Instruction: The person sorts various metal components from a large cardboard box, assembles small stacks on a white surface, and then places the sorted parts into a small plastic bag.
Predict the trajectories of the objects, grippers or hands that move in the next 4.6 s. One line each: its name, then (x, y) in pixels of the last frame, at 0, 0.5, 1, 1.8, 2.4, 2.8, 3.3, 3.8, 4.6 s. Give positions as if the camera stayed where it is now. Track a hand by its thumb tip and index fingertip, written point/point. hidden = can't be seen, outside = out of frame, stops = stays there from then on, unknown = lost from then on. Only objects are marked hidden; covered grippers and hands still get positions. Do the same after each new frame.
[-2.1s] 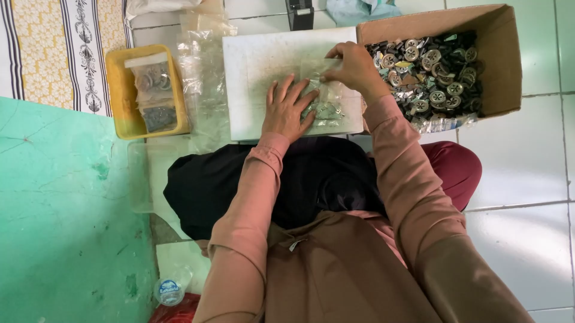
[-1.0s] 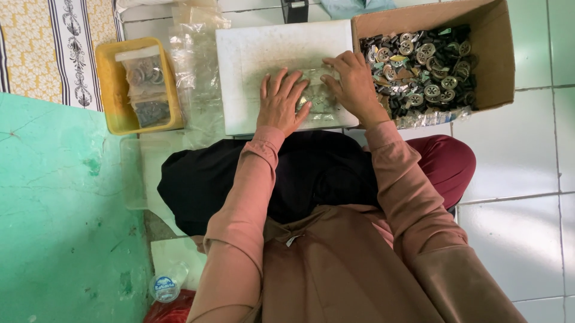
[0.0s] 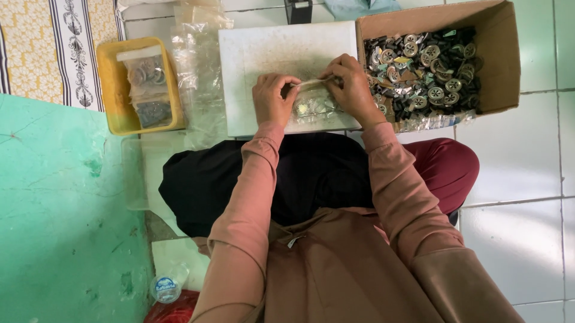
left hand: (300, 88)/(297, 85) (303, 95)/(298, 74) (302, 94)/(303, 83) (298, 87)/(299, 83) (301, 92)/(293, 84) (269, 86)/(288, 67) (298, 92)/(289, 69) (298, 92)/(297, 83) (295, 89)/(295, 92)
right hand: (321, 81)/(320, 76) (318, 93)/(321, 80) (323, 86)/(324, 79) (319, 98)/(321, 77) (324, 75)/(324, 77) (322, 83)/(320, 87) (313, 86)/(315, 71) (312, 78)/(316, 68) (310, 90)/(313, 77)

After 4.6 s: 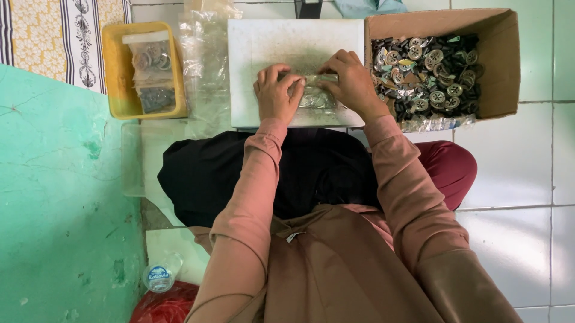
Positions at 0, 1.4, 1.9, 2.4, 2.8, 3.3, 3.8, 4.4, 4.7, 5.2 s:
strip of clear tape: hidden hidden hidden outside (314, 2) (308, 0) (318, 77) (312, 84) (314, 81) (318, 85)
left hand: (302, 83)/(301, 85) (308, 102)/(313, 94) (309, 104)/(312, 86) (312, 111)/(310, 87) (310, 111)/(310, 87) (309, 109)/(310, 87) (309, 111)/(308, 90) (310, 107)/(309, 86) stops
right hand: (316, 84)/(320, 71) (347, 85)/(335, 81) outside outside (315, 8)/outside outside (328, 77)/(324, 77) (317, 84)/(318, 80) (320, 79)/(326, 67) (323, 87)/(323, 84)

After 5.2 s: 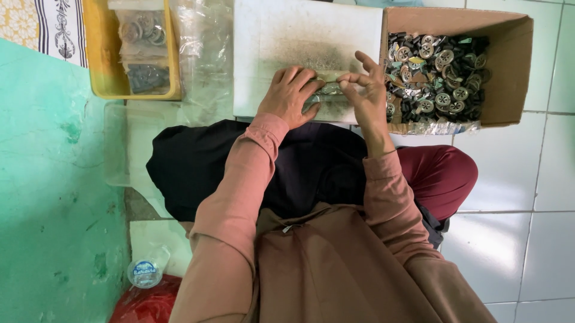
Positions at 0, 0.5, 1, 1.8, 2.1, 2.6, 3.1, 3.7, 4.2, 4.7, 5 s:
small clear plastic bag of metal parts: (328, 89) (324, 88) (326, 84) (330, 84) (326, 85) (327, 86) (331, 85) (294, 99) (216, 123) (156, 62) (146, 65)
left hand: (321, 104)/(320, 82) (319, 103)/(319, 83) (320, 103)/(320, 83) (323, 103)/(325, 83) (313, 82)/(309, 59) (312, 83)/(302, 79) (326, 104)/(317, 71) (285, 105)/(284, 96) (198, 125)/(180, 106) (146, 68)/(119, 51) (158, 87)/(127, 66)
right hand: (338, 84)/(338, 81) (331, 83)/(329, 75) (329, 82)/(335, 69) (331, 76)/(338, 70) (336, 79)/(340, 68) (331, 85)/(338, 75) (340, 76)/(344, 68) (303, 98)/(305, 88) (238, 117)/(241, 99) (164, 59)/(163, 30) (217, 96)/(206, 80)

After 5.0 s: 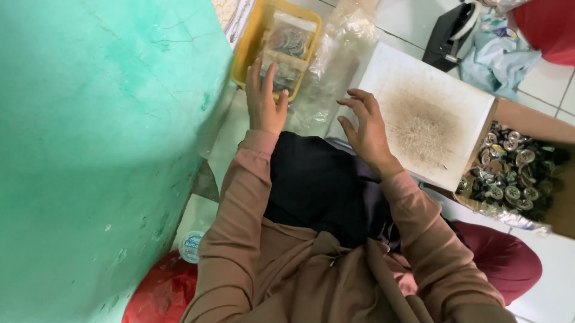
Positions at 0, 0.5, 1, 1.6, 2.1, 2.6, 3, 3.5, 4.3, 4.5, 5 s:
round slotted metal disc: hidden hidden hidden hidden hidden hidden hidden hidden (530, 171) (521, 169) (527, 158)
left hand: (284, 89)/(275, 65) (417, 142)/(424, 106) (491, 177)/(519, 161) (528, 174)/(543, 161) (513, 164)/(535, 158) (504, 159)/(527, 158) (497, 158)/(523, 155) (516, 154)/(526, 152) (515, 147)/(524, 147) (516, 155)/(521, 148) (510, 148)/(528, 144)
right hand: (340, 117)/(339, 101) (422, 159)/(439, 140) (530, 170)/(534, 168) (507, 158)/(546, 150) (482, 177)/(490, 159) (494, 191)/(500, 168) (510, 172)/(515, 156) (511, 169)/(524, 163) (525, 168)/(527, 160) (522, 163)/(525, 158) (520, 153)/(528, 147)

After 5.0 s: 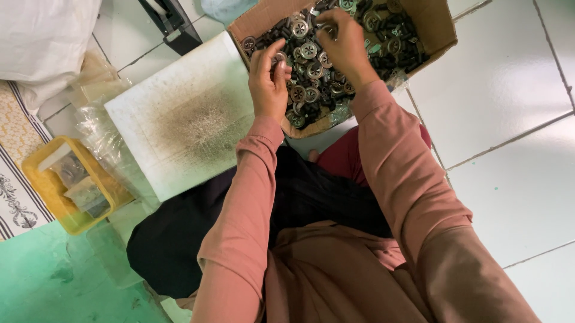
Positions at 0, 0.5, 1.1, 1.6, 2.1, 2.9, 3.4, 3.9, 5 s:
stack of round metal discs: (279, 60) (281, 59) (290, 58) (289, 58) (282, 57) (276, 56) (275, 57) (277, 55) (271, 69)
round slotted metal disc: (329, 29) (323, 38) (316, 50) (302, 49) hidden hidden hidden hidden hidden
round slotted metal disc: hidden hidden hidden hidden hidden (331, 37) (341, 17) (326, 25) (306, 48)
left hand: (280, 60)/(283, 43) (280, 62)/(281, 40) (289, 62)/(289, 44) (294, 66)/(289, 42) (283, 58)/(284, 51) (274, 58)/(277, 43) (276, 57)/(276, 44) (277, 58)/(277, 45) (280, 69)/(273, 54)
right hand: (318, 32)/(317, 20) (326, 47)/(320, 44) (308, 52)/(301, 40) (295, 51)/(297, 38) (321, 28)/(322, 26) (326, 40)/(323, 31) (335, 17)/(354, 27) (323, 28)/(322, 16) (308, 44)/(303, 44)

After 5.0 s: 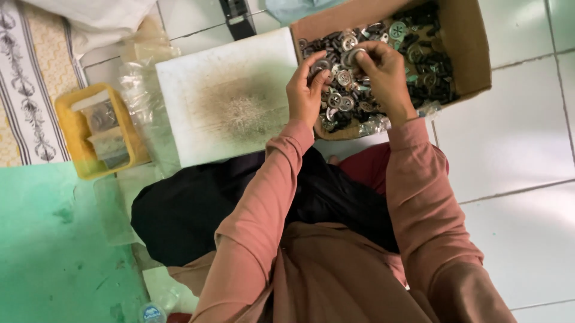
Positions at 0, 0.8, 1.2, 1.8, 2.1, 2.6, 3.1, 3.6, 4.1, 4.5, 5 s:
stack of round metal discs: (320, 68) (211, 115) (248, 93) hidden hidden hidden (351, 29) (351, 35) (350, 29) (338, 37) (311, 66)
round slotted metal disc: hidden hidden hidden hidden (407, 56) (407, 45) (396, 41) (384, 37) (371, 31) hidden hidden
left hand: (327, 71)/(325, 56) (195, 111)/(211, 96) (263, 82)/(256, 92) (321, 65)/(324, 59) (324, 70)/(333, 60) (327, 64)/(334, 63) (347, 26)/(348, 32) (351, 27)/(358, 22) (348, 25)/(349, 27) (343, 19)/(338, 25) (308, 51)/(321, 40)
right hand: (359, 55)/(354, 53) (207, 112)/(204, 109) (322, 89)/(320, 78) (391, 82)/(385, 63) (406, 50)/(409, 50) (403, 39)/(398, 48) (361, 94)/(368, 90) (373, 35)/(380, 29) (372, 28)/(367, 19) (336, 70)/(327, 58) (369, 85)/(360, 69)

